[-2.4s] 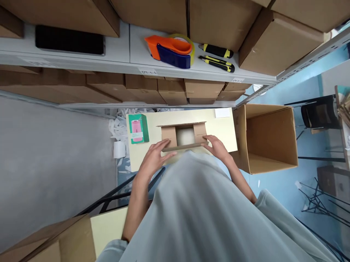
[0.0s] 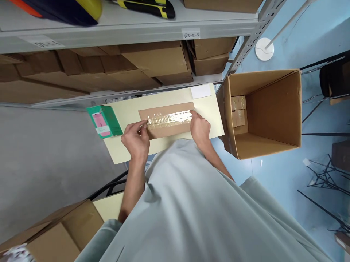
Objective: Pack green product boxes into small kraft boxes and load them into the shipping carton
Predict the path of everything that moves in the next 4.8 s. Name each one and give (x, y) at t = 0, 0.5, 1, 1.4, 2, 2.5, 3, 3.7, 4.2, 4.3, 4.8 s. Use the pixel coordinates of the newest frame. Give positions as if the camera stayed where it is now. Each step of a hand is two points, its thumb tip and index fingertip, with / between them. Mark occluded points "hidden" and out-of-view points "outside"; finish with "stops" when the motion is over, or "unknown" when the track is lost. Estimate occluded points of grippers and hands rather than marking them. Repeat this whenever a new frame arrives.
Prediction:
small kraft cardboard box: (168, 121) (151, 126) (147, 127) (150, 129) (154, 124) stops
orange and blue tape dispenser: (60, 10) (60, 10) (60, 10) (60, 10) (60, 10) (60, 10) outside (97, 121) (83, 151) (87, 152) (115, 156)
left hand: (143, 125)/(146, 121) (129, 134)/(129, 128) (119, 135)/(124, 132) (120, 131)/(125, 129) (125, 134)/(130, 131) (66, 78)/(75, 71) (56, 59)/(51, 46) (85, 146)/(94, 138) (7, 165)/(22, 149) (16, 168)/(31, 157) (66, 169)/(79, 164)
right hand: (195, 120)/(190, 113) (173, 123)/(171, 119) (159, 123)/(160, 119) (160, 121)/(165, 119) (168, 127)/(170, 122) (81, 46)/(74, 23) (47, 4)/outside (73, 142)/(103, 129) (92, 165)/(108, 147) (100, 165)/(113, 149) (120, 169)/(138, 158)

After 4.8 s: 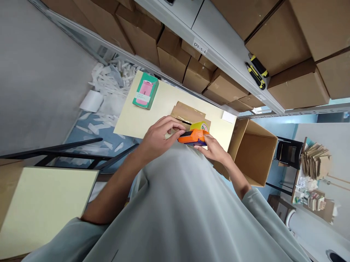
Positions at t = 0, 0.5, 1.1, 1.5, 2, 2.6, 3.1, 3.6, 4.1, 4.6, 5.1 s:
orange and blue tape dispenser: (195, 136) (188, 142) (205, 132) (203, 128) (205, 128) (205, 128) (208, 131) (226, 139) (210, 136) (218, 130) (228, 44)
left hand: (183, 130)/(184, 131) (176, 133)/(173, 134) (155, 113)/(151, 114) (158, 112)/(155, 113) (164, 114)/(161, 115) (173, 112)/(171, 114) (177, 114)/(174, 114) (176, 116)/(174, 115) (176, 116)/(174, 117) (199, 117)/(199, 112) (235, 68)/(239, 45)
right hand: (192, 147)/(195, 144) (186, 150)/(195, 148) (203, 135)/(211, 139) (201, 132)/(209, 133) (203, 132)/(210, 134) (202, 132)/(209, 134) (207, 134)/(210, 137) (226, 143)/(229, 145) (212, 139)/(215, 139) (220, 133)/(222, 132) (234, 61)/(235, 54)

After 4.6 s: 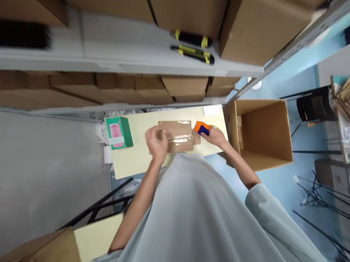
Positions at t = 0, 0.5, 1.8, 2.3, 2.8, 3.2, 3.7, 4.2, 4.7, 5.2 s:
small kraft cardboard box: (176, 136) (176, 136) (173, 136) (173, 137) (175, 138) (169, 127) (173, 135) (168, 125) (170, 132) (172, 130)
orange and blue tape dispenser: (203, 130) (131, 36) hidden (140, 39) stops
left hand: (165, 132)/(163, 127) (146, 61)/(125, 29) (172, 138)/(146, 133) (164, 139)/(147, 134) (156, 141)/(154, 137) (149, 150)/(145, 142) (145, 140)/(148, 135) (124, 136)/(139, 132) (156, 140)/(140, 133) (156, 138)/(142, 127)
right hand: (202, 133)/(206, 130) (140, 54)/(139, 43) (179, 135)/(190, 128) (184, 134)/(196, 127) (187, 136)/(193, 135) (184, 143)/(189, 136) (186, 132)/(192, 130) unknown

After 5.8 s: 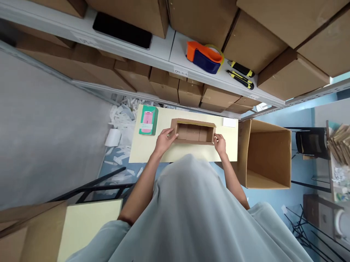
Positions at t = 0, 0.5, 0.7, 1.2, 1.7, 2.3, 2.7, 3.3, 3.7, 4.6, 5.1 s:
small kraft cardboard box: (194, 132) (194, 132) (194, 132) (177, 146) (124, 211) outside outside outside outside outside outside
crumpled white paper wad: hidden hidden hidden hidden hidden hidden hidden hidden outside (57, 261) (57, 261)
left hand: (177, 134)/(175, 129) (178, 136)/(173, 128) (178, 137)/(173, 127) (162, 158)/(151, 149) (122, 236)/(109, 235) outside outside outside outside outside outside
right hand: (215, 136)/(213, 134) (212, 135)/(217, 133) (210, 137)/(215, 134) (197, 142)/(198, 135) (144, 183)/(141, 173) (58, 256)/(62, 241) outside outside outside outside outside

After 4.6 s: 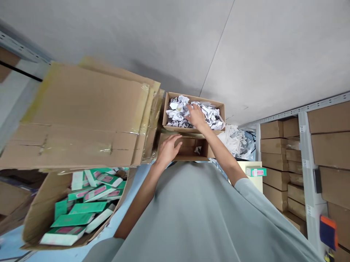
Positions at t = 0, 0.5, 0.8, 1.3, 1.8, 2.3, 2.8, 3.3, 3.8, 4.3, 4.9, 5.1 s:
crumpled white paper wad: hidden (187, 116) (198, 127) (192, 148) (187, 149) (187, 149) (187, 149) (187, 149) (187, 149) (187, 149) (187, 149) (182, 150)
crumpled white paper wad: hidden hidden hidden hidden hidden hidden hidden (186, 108) (188, 106) (189, 131) (188, 148) (191, 148)
left hand: (180, 142)/(184, 136) (181, 142)/(183, 136) (179, 141)/(182, 135) (178, 140)/(181, 135) (177, 129)/(179, 123) (182, 118)/(185, 104) (193, 109)/(190, 95) (185, 111)/(190, 104) (186, 106)/(194, 97) (187, 129)/(189, 126) (169, 152)/(169, 141) (166, 155)/(167, 145)
right hand: (187, 116)/(186, 105) (186, 116)/(186, 111) (199, 130)/(197, 123) (195, 147)/(192, 140) (188, 112)/(187, 106) (191, 115)/(187, 114) (187, 119)/(185, 118) (189, 123)/(186, 122) (188, 121)/(188, 118) (197, 140)/(199, 132) (207, 150)/(209, 146) (214, 153)/(217, 153)

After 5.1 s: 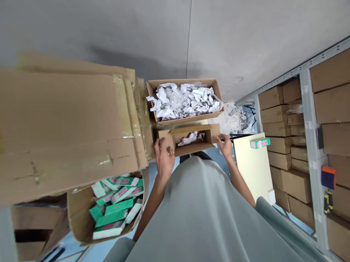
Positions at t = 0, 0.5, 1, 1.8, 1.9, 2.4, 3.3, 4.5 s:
small kraft cardboard box: (189, 139) (224, 148) (267, 176) (271, 179) (271, 179) (279, 181) (258, 173) (267, 173)
green and pink product box: (261, 143) (261, 143) (261, 143) (260, 144) (259, 143) (277, 147) (260, 174) (265, 171)
crumpled white paper wad: (201, 136) (230, 151) (267, 183) (268, 184) (268, 184) (268, 184) hidden hidden
crumpled white paper wad: (184, 141) (222, 151) (265, 175) (264, 172) (264, 172) (264, 172) hidden hidden
crumpled white paper wad: (192, 136) (224, 147) (265, 176) (268, 177) (268, 177) (268, 177) hidden hidden
left hand: (170, 148)/(167, 138) (202, 148)/(206, 142) (255, 162)/(257, 160) (257, 149)/(257, 139) (256, 150)/(254, 139) (272, 153)/(269, 148) (255, 167)/(259, 166) (256, 160)/(253, 161)
right hand: (218, 136)/(220, 135) (246, 158)/(243, 159) (275, 192)/(270, 192) (286, 201)/(280, 199) (288, 200)/(282, 198) (295, 201)/(289, 199) (261, 186)/(264, 181) (276, 189)/(270, 191)

